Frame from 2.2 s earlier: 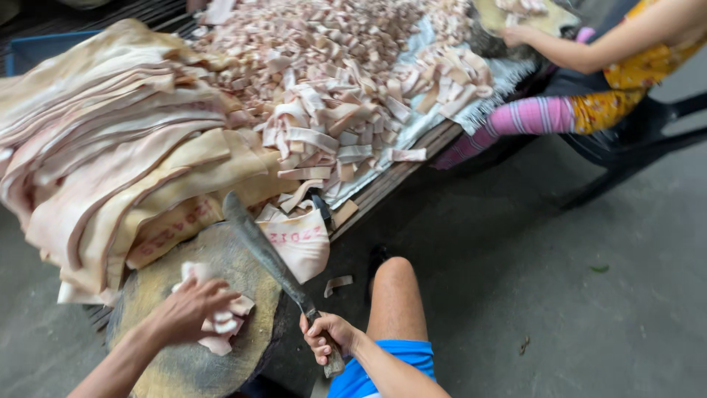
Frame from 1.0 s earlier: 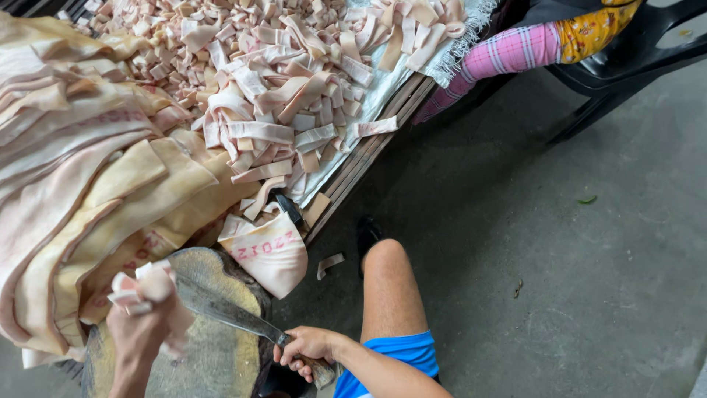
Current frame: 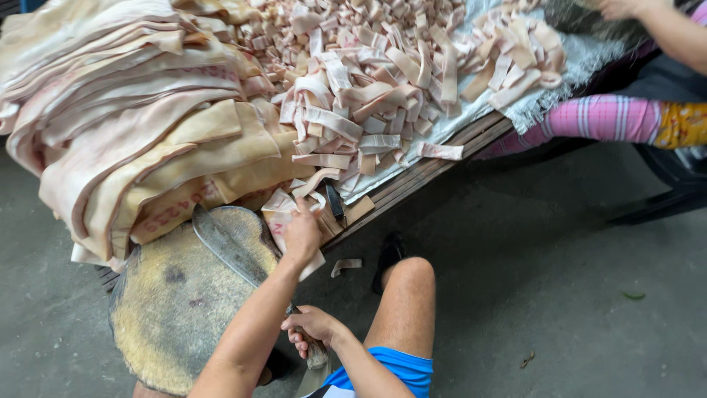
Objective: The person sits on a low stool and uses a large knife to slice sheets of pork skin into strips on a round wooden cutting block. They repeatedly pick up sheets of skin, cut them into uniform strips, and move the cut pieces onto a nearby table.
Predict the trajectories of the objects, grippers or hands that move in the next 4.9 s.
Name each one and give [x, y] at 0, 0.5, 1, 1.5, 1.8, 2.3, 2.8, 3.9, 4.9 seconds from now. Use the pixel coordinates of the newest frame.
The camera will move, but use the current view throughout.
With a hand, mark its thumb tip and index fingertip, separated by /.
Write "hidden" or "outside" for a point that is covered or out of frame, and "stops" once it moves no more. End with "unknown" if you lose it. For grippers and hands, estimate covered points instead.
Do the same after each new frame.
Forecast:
large knife: [245, 271] [297, 294] [219, 269] [168, 289] [269, 207] [221, 300] [196, 260] [216, 276] [172, 288]
pork skin sheet: [289, 230] [216, 255] [199, 311] [191, 315] [188, 308] [186, 318] [187, 314] [194, 308] [194, 309]
left hand: [308, 218]/[298, 197] [172, 276]/[170, 255] [142, 344]/[136, 326] [128, 338]/[125, 329] [130, 335]/[124, 329] [127, 333]/[122, 325] [123, 339]/[119, 331] [136, 330]/[132, 321] [140, 328]/[134, 324]
right hand: [283, 325]/[283, 326] [297, 298]/[299, 301] [267, 340]/[265, 304] [247, 360]/[236, 325] [257, 395]/[250, 366] [271, 350]/[265, 316] [247, 386]/[232, 367] [271, 337]/[259, 313] outside/[227, 376]

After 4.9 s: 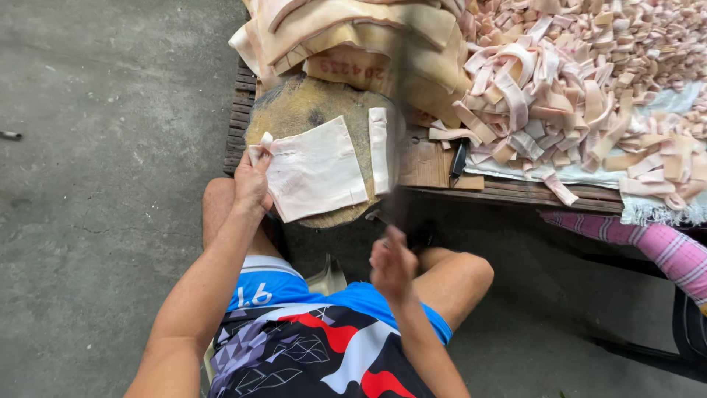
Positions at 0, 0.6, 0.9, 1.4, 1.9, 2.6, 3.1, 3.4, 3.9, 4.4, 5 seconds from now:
large knife: [398, 138] [360, 146] [340, 159] [334, 166] [358, 142] [384, 129] [362, 149] [342, 154] [541, 142] [386, 154] [375, 128]
pork skin sheet: [315, 170] [314, 176] [310, 174] [304, 174] [316, 173] [311, 169] [305, 165] [309, 173] [314, 171] [315, 186] [317, 177]
left hand: [268, 153]/[268, 146] [280, 154]/[282, 148] [276, 151]/[277, 142] [275, 150]/[275, 143] [286, 154]/[285, 144] [276, 154]/[275, 141] [279, 150]/[275, 145] [286, 188]/[282, 189] [284, 186]/[279, 178] [293, 199]/[290, 193] [292, 196]/[286, 197]
right hand: [379, 247]/[379, 231] [366, 235]/[374, 209] [353, 235]/[358, 207] [353, 245]/[359, 219] [366, 238]/[374, 211] [369, 251]/[371, 233] [374, 227]/[380, 202] [357, 246]/[364, 218] [417, 284]/[422, 266] [385, 234]/[397, 207] [388, 256]/[402, 224]

